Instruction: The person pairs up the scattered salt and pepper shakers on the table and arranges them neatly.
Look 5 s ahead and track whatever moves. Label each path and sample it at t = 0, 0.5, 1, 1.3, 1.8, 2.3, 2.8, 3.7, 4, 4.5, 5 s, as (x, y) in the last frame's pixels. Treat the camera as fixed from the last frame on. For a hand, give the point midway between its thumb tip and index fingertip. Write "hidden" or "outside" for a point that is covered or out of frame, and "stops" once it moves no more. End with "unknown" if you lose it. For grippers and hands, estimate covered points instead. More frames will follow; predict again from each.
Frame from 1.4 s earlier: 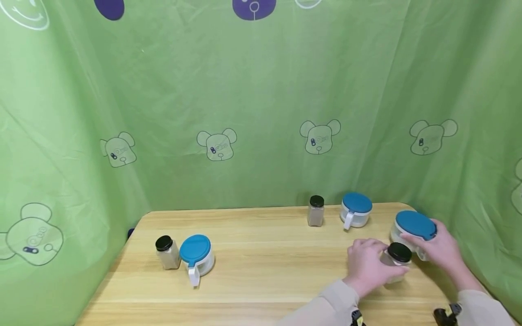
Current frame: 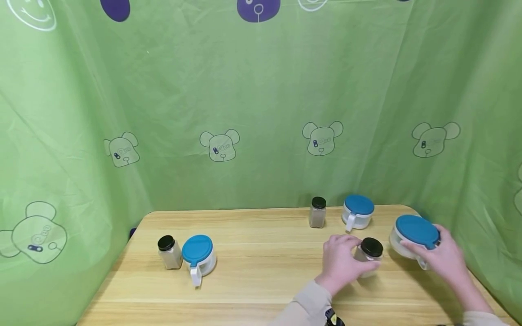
glass shaker with black cap: (369, 255) (361, 254) (351, 251) (345, 250) (336, 248) (326, 246) (314, 245) (298, 245) (292, 247) (284, 248) (278, 249)
white seasoning pot with blue lid: (414, 235) (410, 237) (403, 238) (399, 238) (391, 240) (385, 241) (378, 242) (359, 245) (355, 246) (346, 248) (335, 248)
left hand: (383, 250) (376, 249) (365, 246) (359, 245) (350, 243) (339, 241) (328, 240) (312, 240) (307, 241) (298, 242) (291, 245)
right hand: (432, 230) (428, 230) (421, 231) (416, 233) (408, 234) (401, 236) (394, 237) (372, 240) (368, 240) (359, 242) (348, 242)

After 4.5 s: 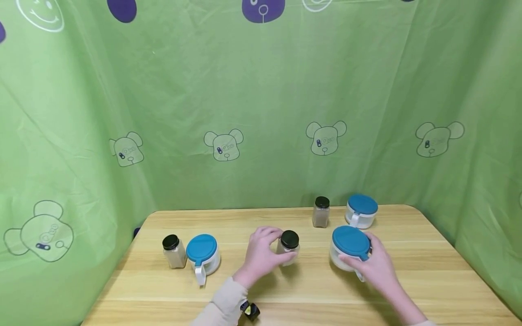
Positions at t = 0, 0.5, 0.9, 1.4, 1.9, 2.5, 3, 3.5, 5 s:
glass shaker with black cap: (288, 247) (282, 249) (279, 250) (273, 250) (268, 250) (263, 250) (261, 250) (260, 252) (256, 252)
white seasoning pot with blue lid: (350, 247) (339, 247) (330, 249) (321, 250) (315, 250) (307, 248) (299, 248) (293, 249) (284, 250)
left hand: (302, 242) (296, 244) (292, 245) (287, 244) (283, 246) (279, 245) (276, 245) (274, 246) (270, 246)
right hand: (363, 241) (352, 241) (343, 242) (336, 244) (329, 243) (321, 241) (315, 242) (307, 244) (298, 246)

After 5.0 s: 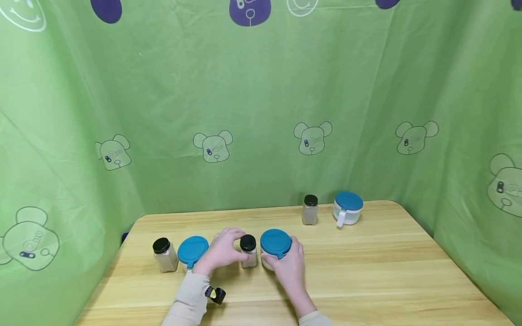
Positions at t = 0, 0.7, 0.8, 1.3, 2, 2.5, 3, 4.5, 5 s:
left hand: (261, 244) (259, 243) (259, 243) (258, 244) (258, 244) (257, 244) (258, 244) (253, 225) (263, 223)
right hand: (289, 243) (286, 245) (285, 245) (285, 245) (284, 247) (285, 247) (285, 247) (299, 227) (315, 226)

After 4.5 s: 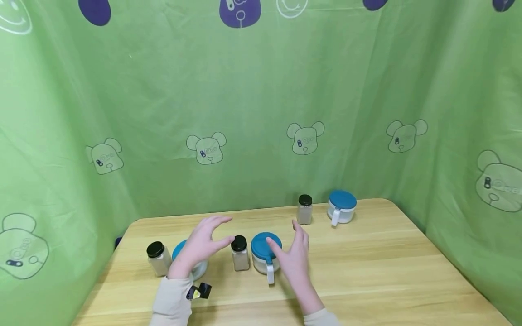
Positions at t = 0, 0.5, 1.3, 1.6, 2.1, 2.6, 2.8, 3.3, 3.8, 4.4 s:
left hand: (247, 226) (258, 223) (278, 218) (287, 216) (300, 211) (311, 206) (313, 203) (316, 198) stops
right hand: (294, 227) (309, 225) (325, 224) (327, 224) (332, 216) (340, 206) (343, 204) (347, 200) (348, 194) (350, 194)

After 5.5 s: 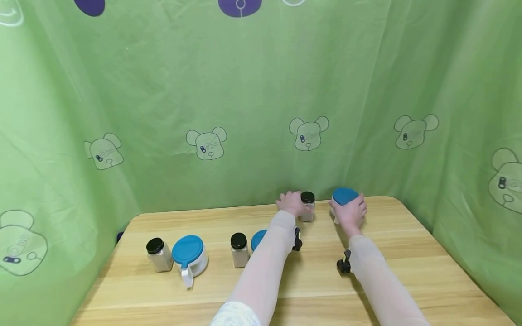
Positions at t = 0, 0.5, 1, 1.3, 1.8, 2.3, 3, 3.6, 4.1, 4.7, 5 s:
glass shaker with black cap: (308, 206) (307, 206) (307, 206) (307, 207) (307, 206) (309, 204) (311, 202) (312, 202) (314, 205) (317, 211) (319, 215)
white seasoning pot with blue lid: (345, 201) (344, 201) (344, 202) (343, 202) (343, 203) (344, 203) (344, 204) (345, 206) (348, 209) (353, 214) (355, 218)
left hand: (319, 203) (319, 204) (318, 204) (319, 205) (319, 205) (321, 201) (324, 199) (325, 199) (327, 201) (329, 206) (331, 210)
right hand: (359, 196) (359, 198) (357, 198) (357, 198) (357, 199) (357, 198) (357, 199) (357, 201) (359, 203) (364, 207) (367, 211)

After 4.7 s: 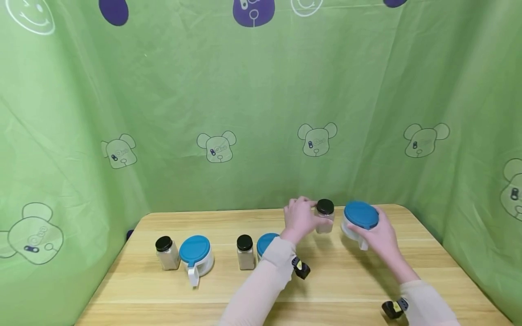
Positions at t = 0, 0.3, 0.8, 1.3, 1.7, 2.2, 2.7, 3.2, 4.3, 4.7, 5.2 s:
glass shaker with black cap: (324, 216) (326, 220) (325, 228) (326, 235) (328, 240) (329, 246) (330, 249) stops
white seasoning pot with blue lid: (360, 220) (362, 223) (363, 230) (361, 236) (360, 241) (358, 247) (359, 250) (358, 251) stops
left hand: (336, 211) (338, 215) (339, 224) (339, 230) (340, 236) (341, 241) (342, 244) stops
right hand: (372, 214) (374, 218) (377, 225) (373, 230) (373, 235) (372, 241) (372, 244) (371, 244) stops

